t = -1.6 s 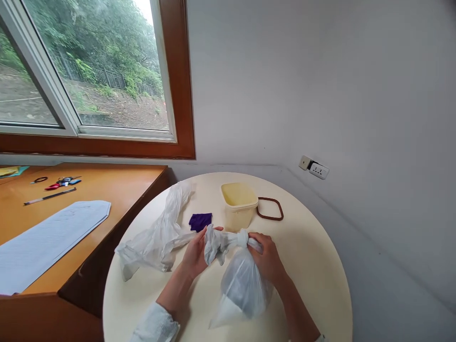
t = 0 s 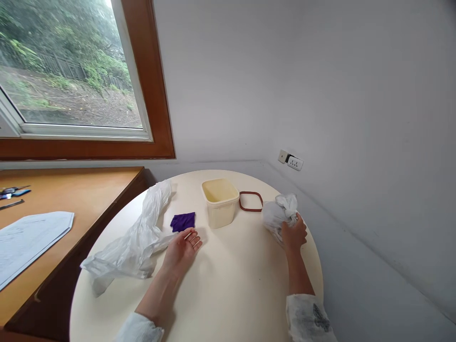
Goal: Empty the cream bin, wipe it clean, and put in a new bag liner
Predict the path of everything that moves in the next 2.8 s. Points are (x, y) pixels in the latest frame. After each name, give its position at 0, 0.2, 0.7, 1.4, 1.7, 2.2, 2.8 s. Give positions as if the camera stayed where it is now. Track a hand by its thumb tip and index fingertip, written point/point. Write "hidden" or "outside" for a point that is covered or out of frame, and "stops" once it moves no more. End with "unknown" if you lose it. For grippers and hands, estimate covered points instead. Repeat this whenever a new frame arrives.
purple cloth: (183, 221) (183, 221) (183, 221) (185, 226) (203, 235) (211, 255) (228, 188)
left hand: (192, 231)/(193, 230) (193, 230)/(193, 232) (201, 233)/(199, 220) (189, 237)/(195, 224) (198, 240)/(201, 233) (204, 237)/(204, 236) (199, 230)/(198, 232)
right hand: (286, 223)/(297, 214) (286, 221)/(300, 215) (261, 225)/(262, 218) (226, 239)/(219, 236) (218, 246)/(217, 228) (212, 245)/(210, 243) (230, 175)/(224, 174)

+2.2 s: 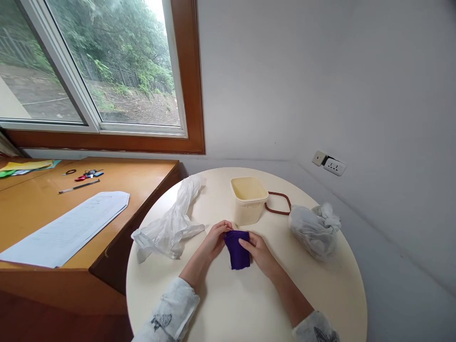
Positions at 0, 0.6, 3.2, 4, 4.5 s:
purple cloth: (238, 249) (260, 186) (245, 219) (248, 244) (251, 271)
cream plastic bin: (249, 200) (249, 200) (251, 229) (254, 236) (256, 232)
left hand: (231, 230)/(232, 229) (227, 223)/(225, 225) (248, 253)/(230, 210) (245, 247)/(235, 218) (247, 247)/(232, 215)
right hand: (240, 239)/(237, 237) (264, 172)/(257, 171) (243, 244)/(240, 234) unknown

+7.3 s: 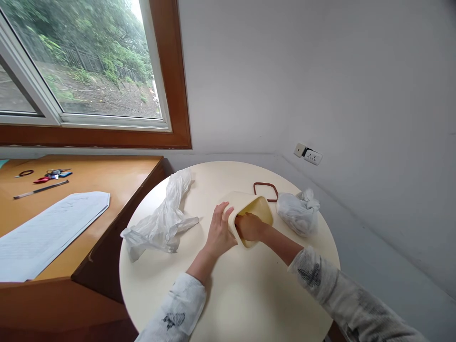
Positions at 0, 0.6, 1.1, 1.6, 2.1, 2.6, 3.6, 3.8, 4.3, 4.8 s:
purple cloth: hidden (247, 236) (241, 219) (254, 231) (231, 224) (230, 226) (242, 213) (251, 224) (246, 222) (246, 224)
cream plastic bin: (247, 218) (249, 220) (250, 220) (247, 220) (244, 214) (240, 209) (246, 214) (248, 216) (247, 216) (245, 211)
right hand: (238, 228)/(235, 225) (251, 245)/(244, 248) (241, 229)/(238, 225) (269, 239)/(252, 232) (242, 230)/(233, 225) (237, 236)/(226, 228) (242, 231)/(237, 223) (257, 234)/(252, 231) (248, 233)/(246, 229) (230, 229)/(228, 230)

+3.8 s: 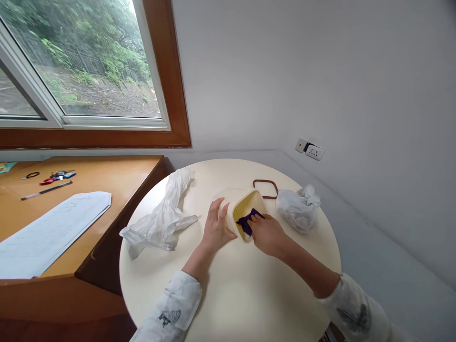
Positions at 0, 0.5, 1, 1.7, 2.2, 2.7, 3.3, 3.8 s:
purple cloth: (249, 221) (244, 220) (243, 222) (243, 225) (230, 227) (221, 220) (231, 218) (237, 216)
cream plastic bin: (245, 214) (244, 213) (242, 209) (233, 206) (233, 204) (233, 202) (243, 213) (243, 213)
left hand: (238, 228)/(230, 203) (237, 229)/(232, 204) (233, 228)/(221, 199) (232, 228)/(213, 195) unknown
right hand: (254, 232)/(250, 229) (246, 230)/(244, 226) (228, 227)/(226, 228) (255, 229)/(238, 223) (238, 225)/(231, 221) (227, 225)/(218, 214) unknown

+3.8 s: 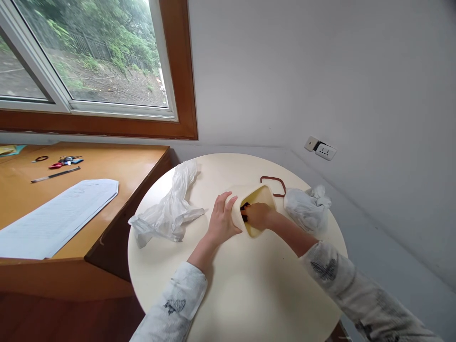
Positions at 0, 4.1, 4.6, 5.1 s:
purple cloth: (245, 212) (268, 197) (247, 215) (278, 207)
right hand: (248, 222)/(243, 218) (284, 208)/(273, 203) (255, 235)/(246, 210) (282, 196)/(272, 194)

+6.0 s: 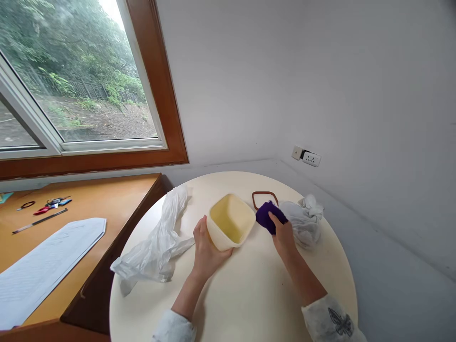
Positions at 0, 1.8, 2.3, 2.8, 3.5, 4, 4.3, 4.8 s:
purple cloth: (269, 217) (260, 242) stops
cream plastic bin: (230, 222) hidden (218, 219) (211, 212) (206, 209) stops
brown bin rim ring: (265, 200) (265, 200) (265, 200) (265, 202) (255, 202) (252, 230) (234, 254) (230, 257)
right hand: (270, 212)/(271, 209) (261, 236)/(256, 233) (262, 223)/(255, 213) (261, 212)/(258, 211) (253, 211)/(251, 209) (253, 257)/(249, 253) (246, 286)/(238, 283) (244, 290)/(235, 277)

